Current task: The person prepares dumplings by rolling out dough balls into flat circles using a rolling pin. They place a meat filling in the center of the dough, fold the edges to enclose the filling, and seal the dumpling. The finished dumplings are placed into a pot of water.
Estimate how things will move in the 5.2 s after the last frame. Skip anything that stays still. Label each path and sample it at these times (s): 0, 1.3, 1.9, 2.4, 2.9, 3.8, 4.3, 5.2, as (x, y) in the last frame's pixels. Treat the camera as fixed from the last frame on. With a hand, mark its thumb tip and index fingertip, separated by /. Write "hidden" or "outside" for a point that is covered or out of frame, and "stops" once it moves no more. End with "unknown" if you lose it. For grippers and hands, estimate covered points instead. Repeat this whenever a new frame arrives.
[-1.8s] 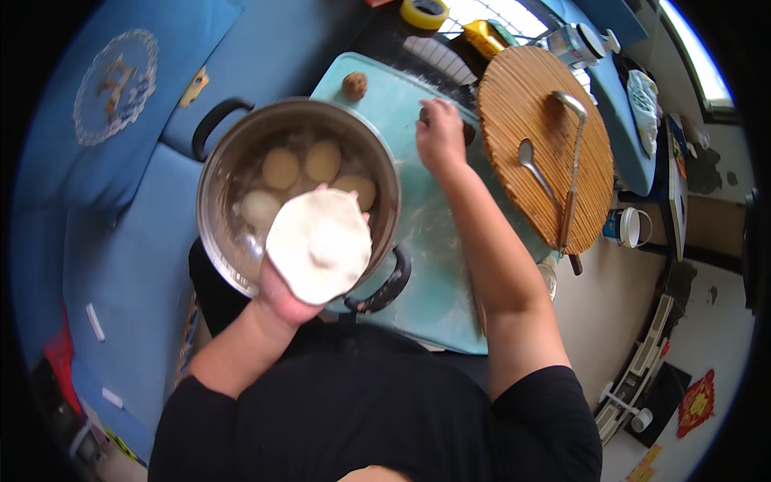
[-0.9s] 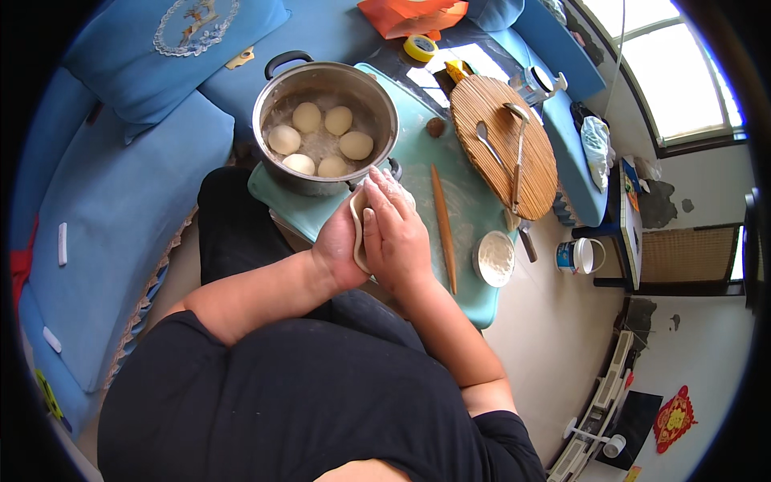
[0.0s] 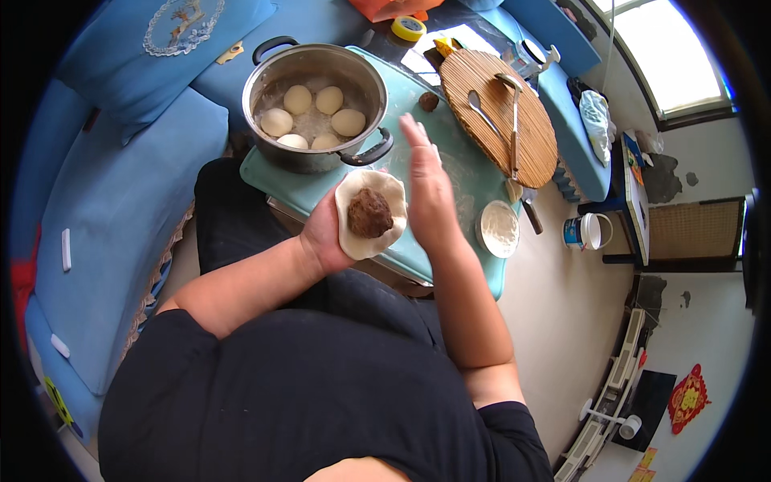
white dough wrapper: (370, 213) (370, 224) (372, 224) (377, 235) (379, 227) (380, 234) (375, 243) (379, 232)
brown filling ball: (370, 213) (368, 230) (371, 226) (375, 235) (375, 228) (380, 233) (378, 239) (382, 228)
left hand: (359, 175)/(390, 176) (377, 207)/(379, 197) (375, 203)/(380, 196) (383, 213)/(388, 203) (382, 206)/(388, 199) (382, 211)/(396, 207) (382, 210)/(391, 206) (385, 207)/(394, 201)
right hand: (404, 154)/(393, 126) (392, 211)/(395, 207) (396, 213)/(397, 207) (400, 215)/(404, 209) (403, 216)/(407, 209) (402, 216)/(401, 211) (403, 221)/(401, 212) (407, 217)/(408, 212)

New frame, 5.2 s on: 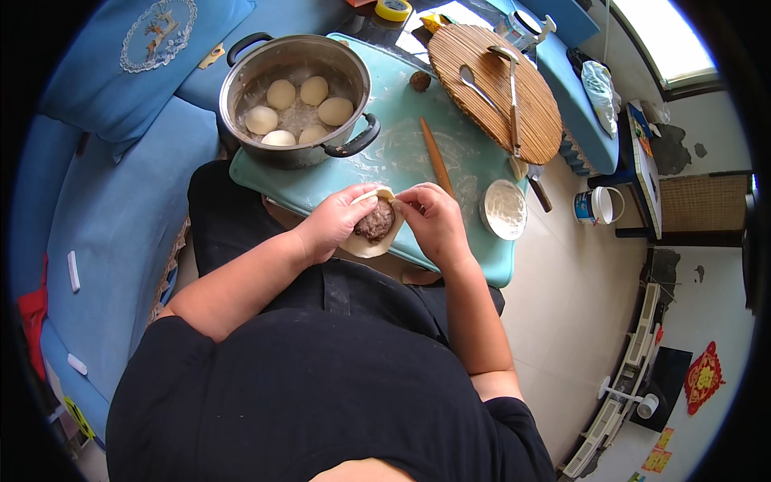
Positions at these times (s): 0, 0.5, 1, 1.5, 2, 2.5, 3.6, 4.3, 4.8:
left hand: (375, 198)/(385, 190) (380, 204)/(395, 205) (378, 200)/(393, 198) (379, 201)/(386, 193) (383, 209)/(395, 194) (373, 196)/(387, 189) (379, 208)/(387, 199) (383, 207)/(393, 203) (380, 235)/(389, 190)
right hand: (400, 206)/(401, 201) (394, 212)/(393, 205) (396, 209)/(394, 202) (403, 209)/(404, 203) (399, 216)/(401, 206) (398, 214)/(404, 210) (400, 226)/(401, 218) (398, 224)/(395, 215) (395, 233)/(389, 211)

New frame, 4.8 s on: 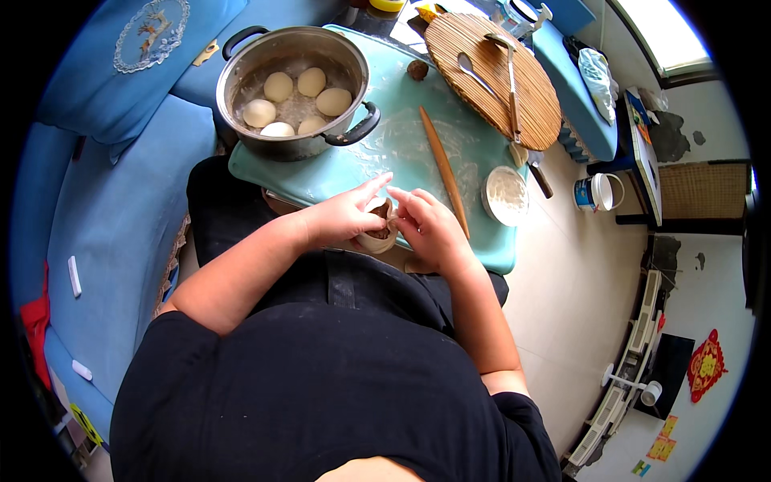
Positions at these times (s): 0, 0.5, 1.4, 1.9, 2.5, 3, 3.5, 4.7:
white dough wrapper: (377, 227) (382, 206) (380, 217) (378, 220) (387, 209) (382, 213) (386, 199) (372, 221)
brown filling ball: (378, 222) (385, 203) (382, 216) (380, 217) (391, 201) (380, 212) (392, 194) hidden
left hand: (383, 223)/(391, 178) (385, 199)/(386, 180) (384, 199)/(397, 191) (389, 173)/(394, 194) (392, 207)/(397, 184) (385, 183)/(401, 194) (368, 160)/(389, 171) (377, 179)/(392, 201)
right hand: (399, 221)/(392, 198) (406, 206)/(408, 201) (402, 213)/(404, 204) (399, 218)/(400, 209) (401, 219)/(403, 200) (399, 214)/(399, 205) (408, 205)/(411, 196) (389, 220)/(390, 213)

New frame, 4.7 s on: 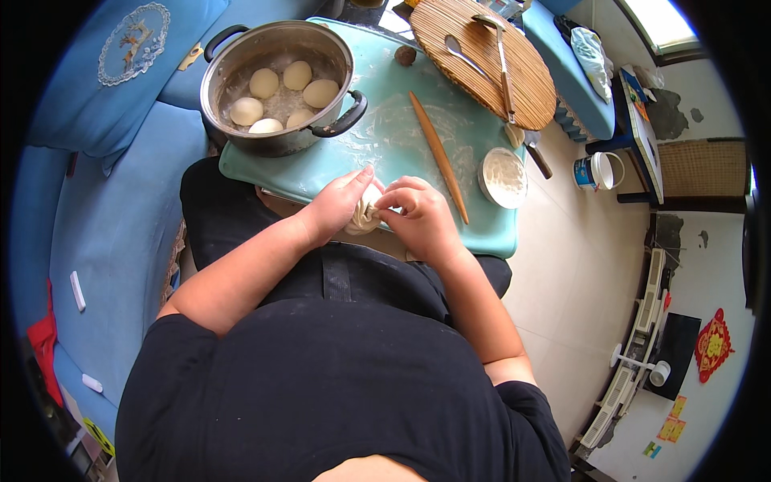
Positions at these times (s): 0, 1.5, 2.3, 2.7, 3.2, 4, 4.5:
left hand: (368, 168)/(385, 190) (364, 166)/(393, 199) (365, 166)/(397, 190) (364, 159)/(404, 190) (364, 160)/(405, 192) (365, 161)/(411, 197) (365, 157)/(416, 195)
right hand: (383, 209)/(383, 202) (385, 210)/(381, 200) (378, 221)/(378, 210) (405, 210)/(389, 187) (401, 218)/(384, 195) (404, 229)/(400, 215) (400, 221)/(403, 213)

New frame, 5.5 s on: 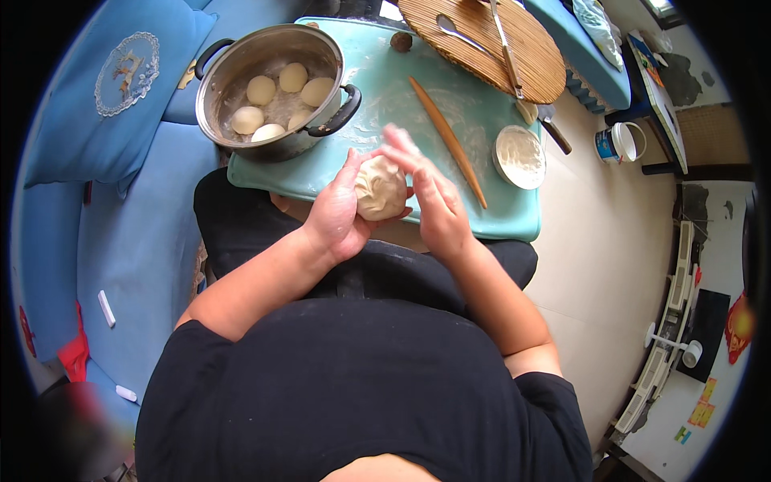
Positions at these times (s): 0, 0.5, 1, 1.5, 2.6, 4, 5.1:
white dough wrapper: (379, 188) (374, 168) (375, 168) (384, 186) (378, 171) (383, 168) (402, 155)
left hand: (352, 151)/(391, 154) (374, 166)/(379, 129) (370, 148)/(381, 139) (376, 160)/(394, 144) (358, 131)/(388, 132) (369, 134)/(386, 136) (378, 143)/(392, 127)
right hand: (410, 175)/(388, 141) (412, 142)/(380, 131) (408, 130)/(371, 130) (401, 151)/(380, 146) (397, 141)/(386, 118) (396, 145)/(388, 126) (434, 134)/(405, 125)

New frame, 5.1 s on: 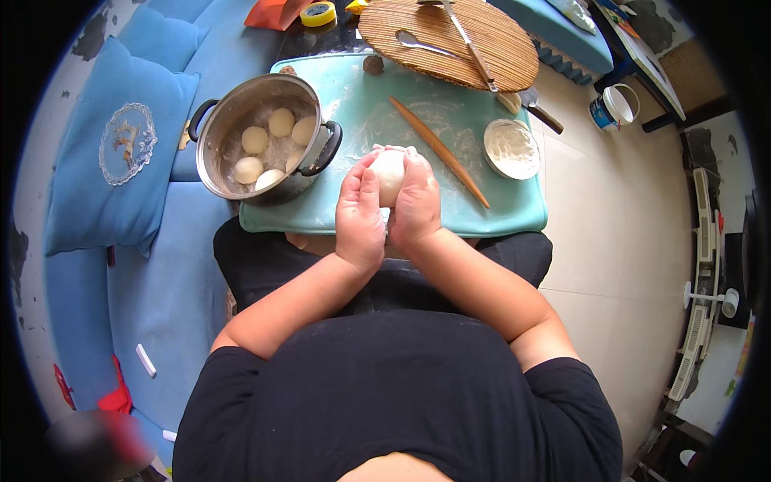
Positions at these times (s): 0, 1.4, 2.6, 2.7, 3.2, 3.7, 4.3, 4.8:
white dough wrapper: (388, 176) (381, 184) (267, 147) (274, 147) (281, 148) stops
left hand: (362, 171)/(374, 153) (357, 167)/(383, 150) (237, 151)/(259, 125) (205, 171)/(209, 149) (188, 208)/(187, 193) (191, 199)/(194, 186) (272, 173)/(268, 158) (263, 175)/(264, 164)
right hand: (413, 150)/(386, 148) (390, 164)/(379, 149) (262, 149)/(279, 125) (265, 153)/(279, 131) (290, 161)/(284, 139) (287, 155)/(279, 133) (392, 116)/(397, 106) (527, 129)/(533, 130)

